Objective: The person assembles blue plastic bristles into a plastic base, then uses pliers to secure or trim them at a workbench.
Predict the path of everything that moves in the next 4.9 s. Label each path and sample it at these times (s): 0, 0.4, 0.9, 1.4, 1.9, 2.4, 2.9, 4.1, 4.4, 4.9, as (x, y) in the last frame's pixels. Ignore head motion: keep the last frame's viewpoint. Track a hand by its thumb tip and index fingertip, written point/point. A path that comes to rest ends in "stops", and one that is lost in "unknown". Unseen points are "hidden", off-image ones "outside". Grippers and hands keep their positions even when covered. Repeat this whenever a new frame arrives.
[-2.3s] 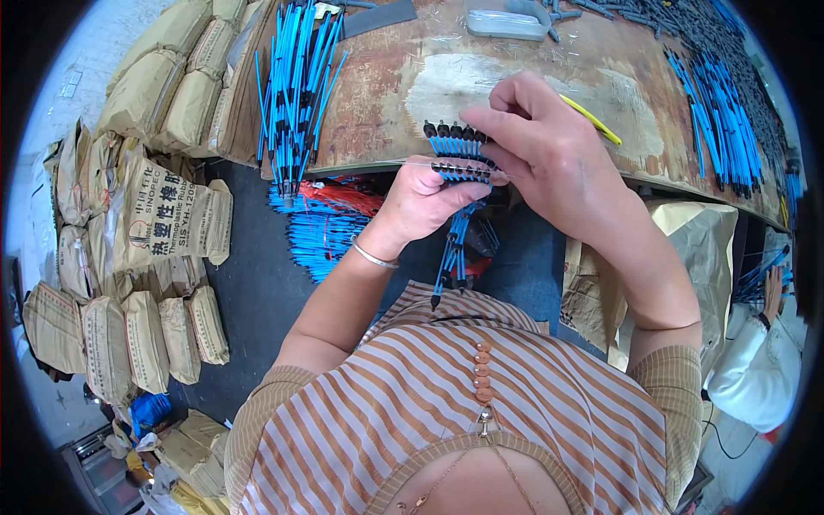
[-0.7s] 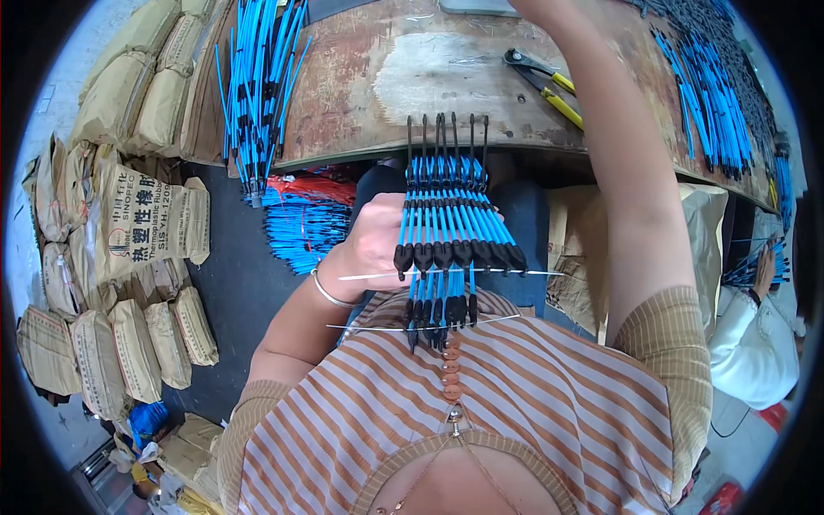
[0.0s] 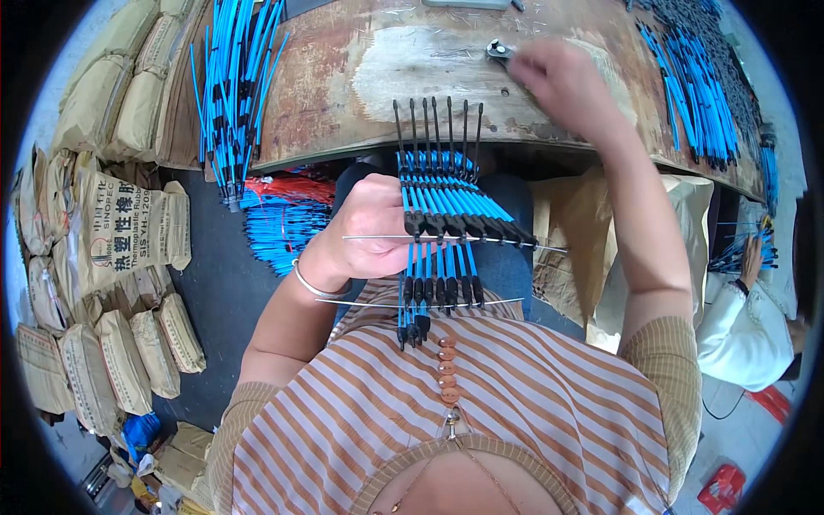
bundle of blue and black ribs strung on wires: (442, 210) (448, 203) (443, 198) (442, 195) (439, 193) (441, 194) (434, 191) (404, 175) (397, 173) (399, 171)
left hand: (441, 249)/(438, 232) (446, 243)/(445, 231) (439, 233)/(431, 225) (443, 240)/(448, 229) (442, 234)/(459, 223) (436, 236)/(453, 220) (443, 239)/(461, 227) (422, 214)/(434, 192) (417, 211)/(429, 195) (415, 212)/(427, 193)
right hand: (518, 69)/(515, 62) (533, 126)/(519, 112) (512, 111)/(501, 100) (512, 109)/(507, 103) (533, 109)/(531, 101) (538, 122)/(524, 111) (517, 106)/(504, 96) (462, 77)/(451, 68) (454, 73)/(445, 66) (457, 69)/(449, 62)

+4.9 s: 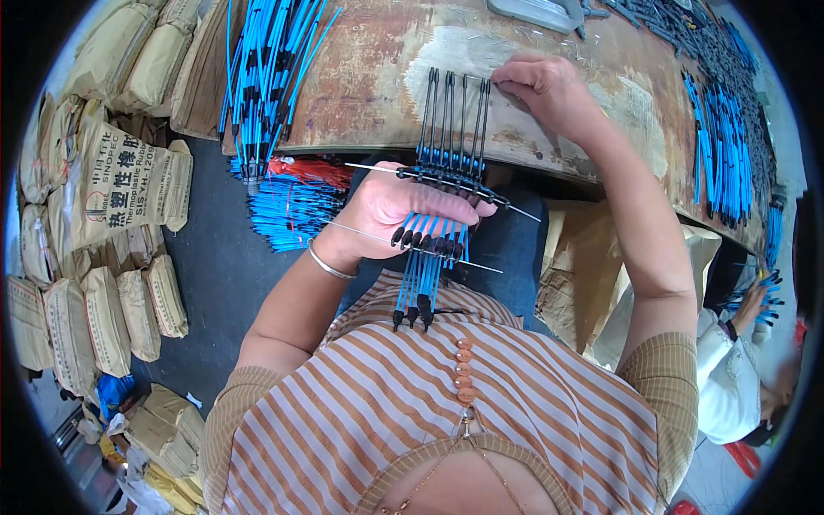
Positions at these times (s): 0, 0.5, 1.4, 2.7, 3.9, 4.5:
left hand: (454, 232)/(469, 215) (444, 215)/(461, 202) (451, 232)/(468, 214) (453, 225)/(469, 213) stops
right hand: (507, 84)/(501, 75) (504, 81)/(496, 72) (508, 96)/(483, 80) (527, 100)/(508, 91) (521, 101)/(499, 93) (518, 94)/(491, 85)

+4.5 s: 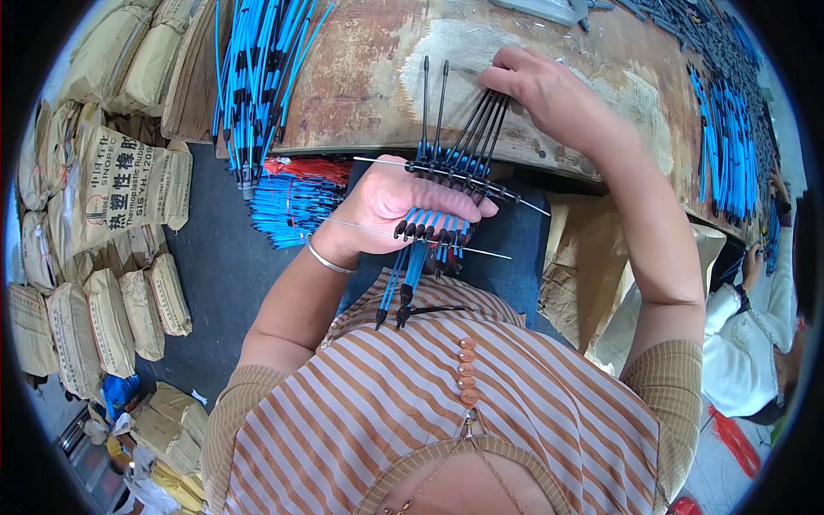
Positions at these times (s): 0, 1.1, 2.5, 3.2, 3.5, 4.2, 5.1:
bundle of blue and black ribs strung on wires: (447, 183) (439, 181) (444, 180) (445, 178) (446, 177) (453, 317) (465, 223)
thin metal wire: (469, 73) (461, 72) (467, 69) (453, 62) (452, 59) (429, 226) hidden
left hand: (457, 232)/(473, 215) (448, 216)/(465, 203) (447, 229)/(470, 213) (453, 213)/(473, 201) (451, 194)/(473, 190) (451, 373)/(471, 356) (482, 246)/(489, 231)
right hand: (520, 89)/(492, 80) (510, 83)/(479, 75) (510, 92)/(474, 81) (499, 85)/(473, 76) (494, 80)/(464, 71) (469, 246)/(445, 233) (458, 236)/(476, 190)

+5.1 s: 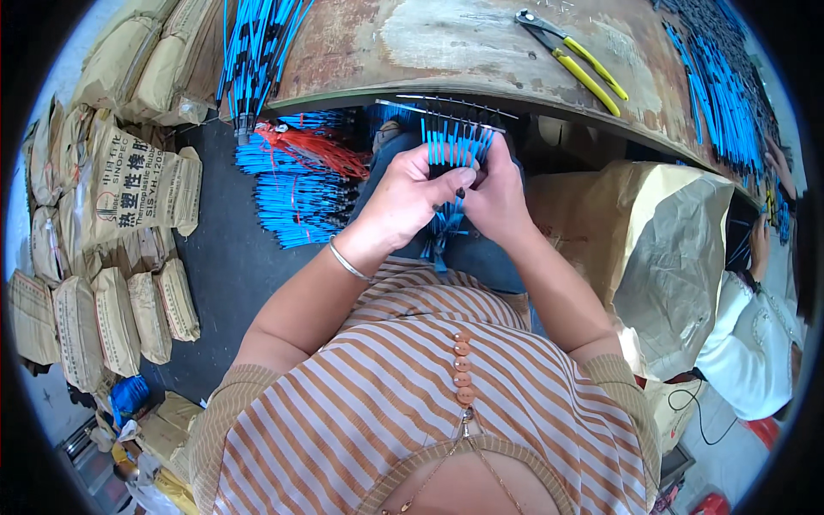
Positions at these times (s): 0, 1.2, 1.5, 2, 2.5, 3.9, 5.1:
bundle of blue and black ribs strung on wires: (451, 161) (442, 176) (442, 171) (439, 163) (448, 165) (459, 144) (443, 157)
gray plastic hub: hidden hidden hidden hidden hidden (411, 20) (400, 85)
left hand: (469, 178)/(475, 165) (425, 151)/(424, 128) (439, 147)/(442, 124) (399, 106)/(405, 91) (404, 111)/(414, 58) (410, 10)/outside (384, 82)/(400, 56)
right hand: (447, 179)/(461, 132) (416, 188)/(442, 157) (419, 175)/(441, 147) (422, 160)/(441, 142) (431, 163)/(448, 144) (442, 146)/(453, 129) (427, 157)/(443, 137)

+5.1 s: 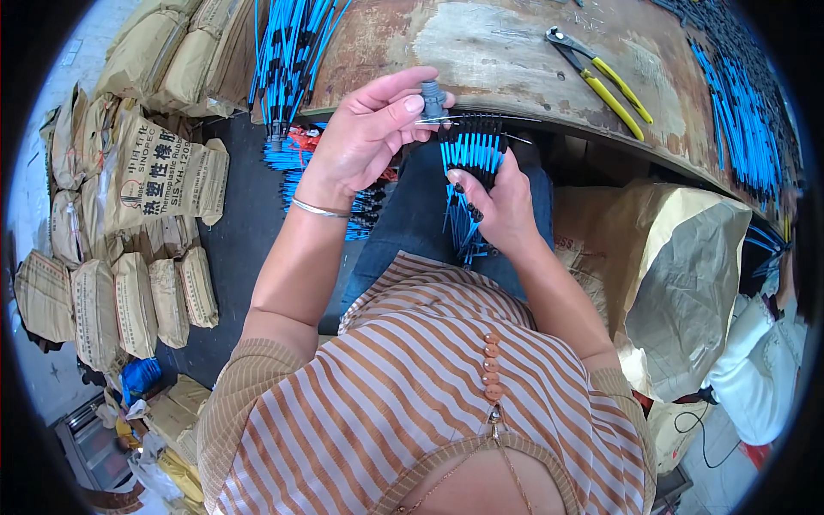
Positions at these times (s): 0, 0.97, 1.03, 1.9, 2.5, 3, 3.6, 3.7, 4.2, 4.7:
bundle of blue and black ribs strung on wires: (471, 174) (469, 171) (468, 171) (460, 171) (452, 175) (444, 169) (438, 178) (438, 180) (441, 206) (441, 195)
gray plastic hub: (433, 103) (435, 104) (435, 104) (424, 111) (422, 114) (410, 110) (404, 130) (406, 132) (411, 166) (416, 142)
left hand: (417, 101)/(433, 73) (445, 140)/(426, 83) (444, 140)/(426, 84) (433, 140)/(422, 91) (429, 143)/(416, 103) (426, 132)/(404, 102) (409, 152)/(404, 116) (408, 155)/(404, 118) (408, 192)/(416, 144) (412, 176)/(423, 133)
right hand: (456, 173)/(472, 154) (444, 172)/(469, 147) (444, 173)/(469, 148) (446, 174)/(460, 146) (448, 174)/(461, 151) (436, 169)/(456, 147) (436, 175)/(450, 157) (436, 176)/(449, 159) (435, 188)/(443, 185) (432, 179)/(424, 166)

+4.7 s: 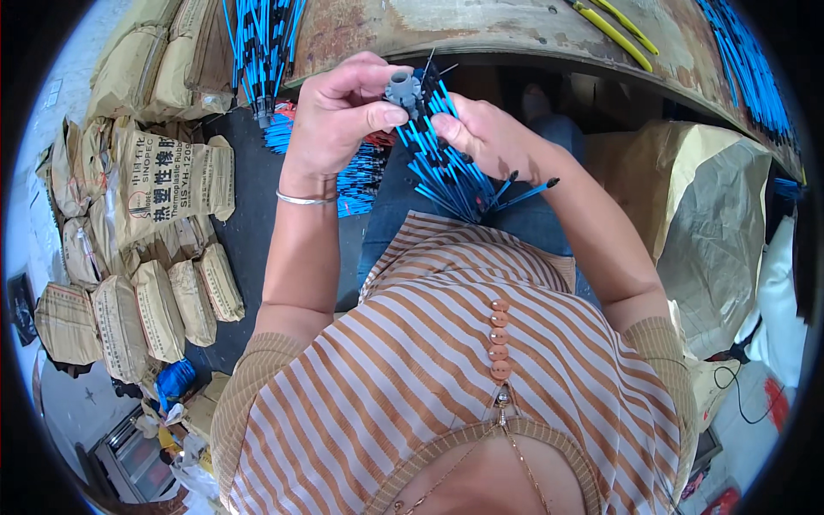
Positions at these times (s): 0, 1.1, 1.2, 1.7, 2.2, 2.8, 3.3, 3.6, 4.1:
bundle of blue and black ribs strung on wires: (440, 144) (449, 124) (445, 128) (431, 152) (421, 142) (433, 146) (432, 138) (429, 145) (436, 146)
gray plastic hub: (403, 90) (410, 71) (405, 76) (381, 101) (367, 87) (389, 88) (394, 74) (389, 81) (393, 82)
left hand: (403, 126)/(408, 80) (424, 90)/(397, 61) (423, 96)/(394, 64) (398, 120)/(373, 77) (396, 99)/(385, 70) (410, 105)/(415, 73) (412, 93)/(419, 66) (405, 100)/(417, 68) (406, 100)/(413, 68)
right hand: (428, 128)/(420, 120) (438, 118)/(454, 113) (435, 123)/(457, 120) (417, 133)/(443, 130) (411, 126)/(438, 126) (419, 128)/(440, 123) (425, 133)/(456, 124) (427, 137)/(455, 128) (428, 133)/(442, 119)

